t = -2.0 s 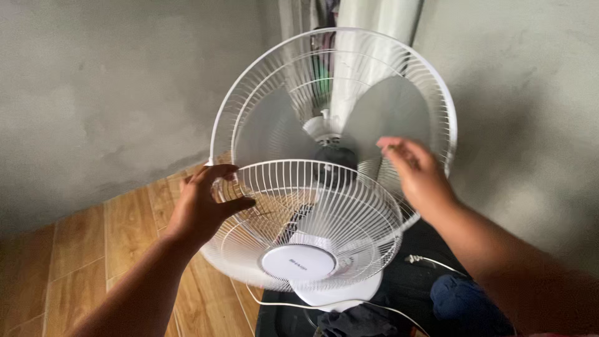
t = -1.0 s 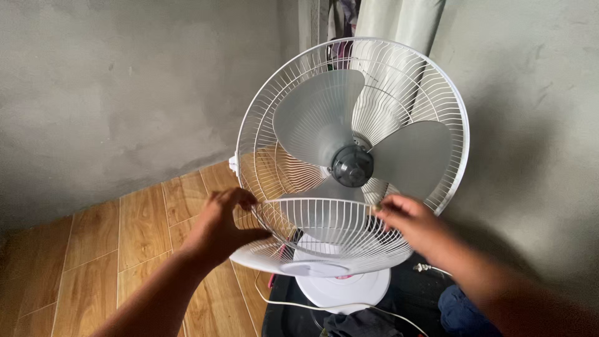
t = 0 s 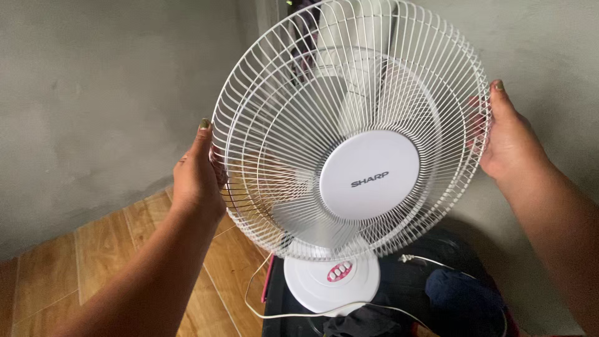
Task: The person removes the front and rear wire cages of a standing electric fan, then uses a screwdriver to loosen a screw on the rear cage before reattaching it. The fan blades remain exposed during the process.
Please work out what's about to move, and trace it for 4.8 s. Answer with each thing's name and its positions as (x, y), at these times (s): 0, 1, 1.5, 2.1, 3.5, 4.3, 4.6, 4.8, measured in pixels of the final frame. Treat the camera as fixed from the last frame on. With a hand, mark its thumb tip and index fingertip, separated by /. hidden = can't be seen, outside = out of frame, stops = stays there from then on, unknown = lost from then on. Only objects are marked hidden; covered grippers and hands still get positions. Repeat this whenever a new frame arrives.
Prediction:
white front fan grille with SHARP badge: (354, 136) (366, 137) (356, 130) (345, 131) (329, 132) (334, 135) (337, 143) (337, 143)
left hand: (204, 125)/(215, 147) (263, 244)/(265, 250) (271, 242)/(269, 242) (281, 248)/(282, 257) (348, 253)/(351, 252) (292, 263)/(294, 262) (262, 237)/(287, 233) (266, 237)/(288, 232)
right hand: (498, 83)/(465, 89) (473, 87)/(453, 95) (467, 88)/(468, 103) (454, 88)/(446, 96) (469, 83)/(461, 94) (456, 90)/(461, 108) (443, 90)/(430, 97) (447, 85)/(431, 92)

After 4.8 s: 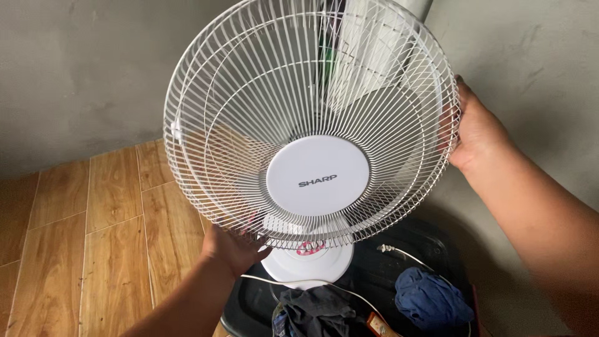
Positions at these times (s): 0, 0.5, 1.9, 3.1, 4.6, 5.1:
white front fan grille with SHARP badge: (314, 124) (311, 124) (311, 127) (301, 122) (291, 112) (292, 116)
left hand: (222, 208)/(251, 208) (223, 217)/(255, 217) (227, 221)/(250, 212) (207, 195)/(242, 192) (210, 207)/(244, 214) (211, 207)/(243, 212)
right hand: (458, 77)/(437, 82) (458, 72)/(436, 77) (455, 81)/(435, 82) (427, 153)/(453, 143) outside (473, 310)/(475, 304)

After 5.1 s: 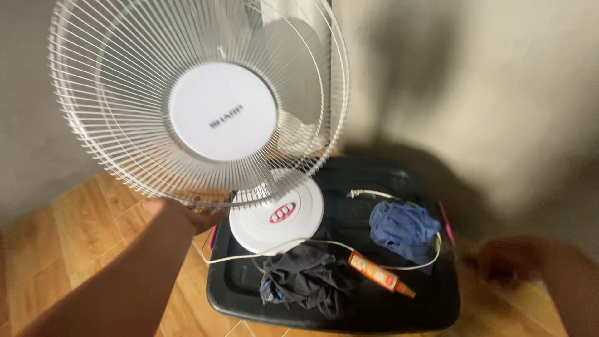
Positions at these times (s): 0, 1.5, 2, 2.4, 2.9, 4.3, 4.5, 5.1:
white front fan grille with SHARP badge: (204, 84) (227, 96) (228, 100) (227, 100) (228, 101) (220, 101) stops
left hand: (149, 196)/(193, 196) (166, 210)/(206, 207) (169, 210)/(209, 208) (169, 210)/(209, 208) (171, 211)/(210, 209) (116, 192)/(154, 189) (146, 184)/(146, 179) (142, 190)/(152, 165)
right hand: (445, 217)/(448, 212) outside outside outside outside outside outside outside

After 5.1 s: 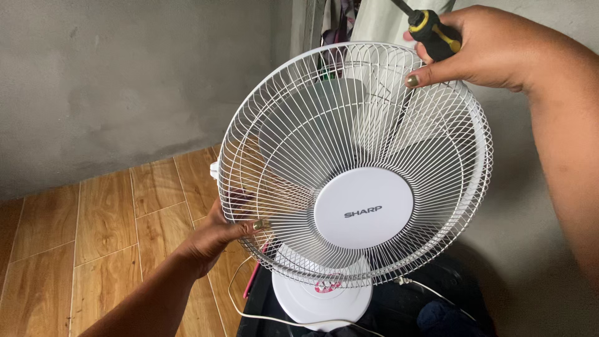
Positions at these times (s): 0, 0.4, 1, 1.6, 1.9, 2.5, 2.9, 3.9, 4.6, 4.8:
white front fan grille with SHARP badge: (357, 168) (356, 167) (380, 166) (375, 169) (378, 172) (375, 174) stops
yellow and black screwdriver: (426, 25) (426, 6) (245, 74) (231, 90) (235, 93) (225, 97) stops
left hand: (253, 227)/(239, 190) (256, 225)/(242, 189) (274, 225)/(249, 189) (277, 225)/(257, 186) (278, 226)/(257, 188) (274, 226)/(256, 187) (276, 227)/(253, 188) (277, 229)/(257, 191) (275, 227)/(255, 196) (275, 228)/(255, 191)
right hand: (411, 84)/(423, 55) (404, 66)/(408, 30) (250, 58)/(242, 49) (242, 84)/(229, 76) (240, 90)/(229, 79) (210, 72)/(214, 60) (200, 69)/(223, 67) (208, 71)/(221, 67) (229, 81)/(230, 67) (224, 70)/(234, 60)

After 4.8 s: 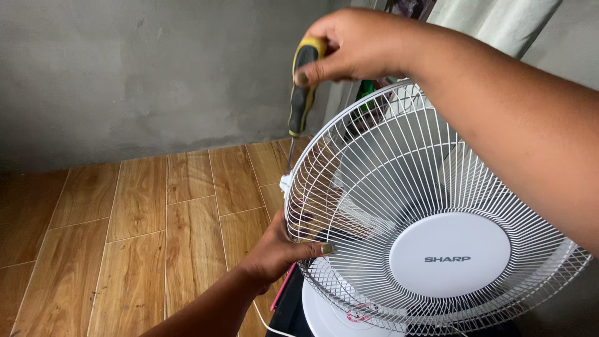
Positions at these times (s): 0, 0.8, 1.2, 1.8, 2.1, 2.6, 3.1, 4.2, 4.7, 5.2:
white front fan grille with SHARP badge: (442, 211) (424, 207) (419, 206) (418, 208) (413, 203) (423, 215) (424, 219) (419, 215) stops
yellow and black screwdriver: (300, 103) outside (598, 181) outside outside (569, 103) (551, 99) (550, 98) (553, 100) (559, 100)
left hand: (328, 248)/(301, 202) (311, 245)/(286, 200) (307, 242)/(283, 202) (306, 243)/(280, 202) (300, 235)/(270, 201) (356, 79)/(353, 75) (415, 79)/(405, 81) (426, 66)/(405, 71) (429, 67)/(415, 75) (444, 67)/(436, 63)
right hand: (304, 79)/(311, 68) (533, 103)/(526, 80) (497, 142)/(514, 95) (500, 123)/(510, 109) (503, 129)/(501, 108) (510, 134)/(504, 108) (505, 138)/(505, 114) (504, 138)/(506, 115) (503, 140)/(507, 115) (516, 138)/(511, 112)

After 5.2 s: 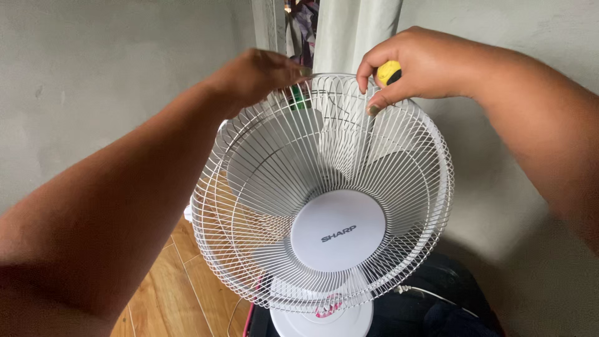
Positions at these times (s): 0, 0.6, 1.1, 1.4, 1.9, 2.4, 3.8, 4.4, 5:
white front fan grille with SHARP badge: (325, 201) (322, 200) (323, 203) (326, 239) (332, 215) (335, 212) (382, 276) (373, 322) (392, 309)
yellow and black screwdriver: (391, 74) (388, 77) (389, 80) (372, 127) (394, 106) (444, 90) (489, 216) (425, 264) (435, 251)
left hand: (303, 71)/(304, 68) (310, 74)/(301, 84) (318, 74)/(307, 84) (317, 67)/(317, 81) (312, 72)/(313, 74) (190, 122)/(211, 132) (231, 255)/(224, 264) (213, 248)/(210, 250) (219, 256)/(216, 264)
right hand: (374, 113)/(365, 93) (368, 117)/(364, 96) (366, 122)/(365, 100) (361, 160)/(355, 141) (373, 143)/(374, 132) (415, 129)/(409, 119) (451, 247)/(457, 237) (405, 290)/(408, 277) (422, 282)/(413, 265)

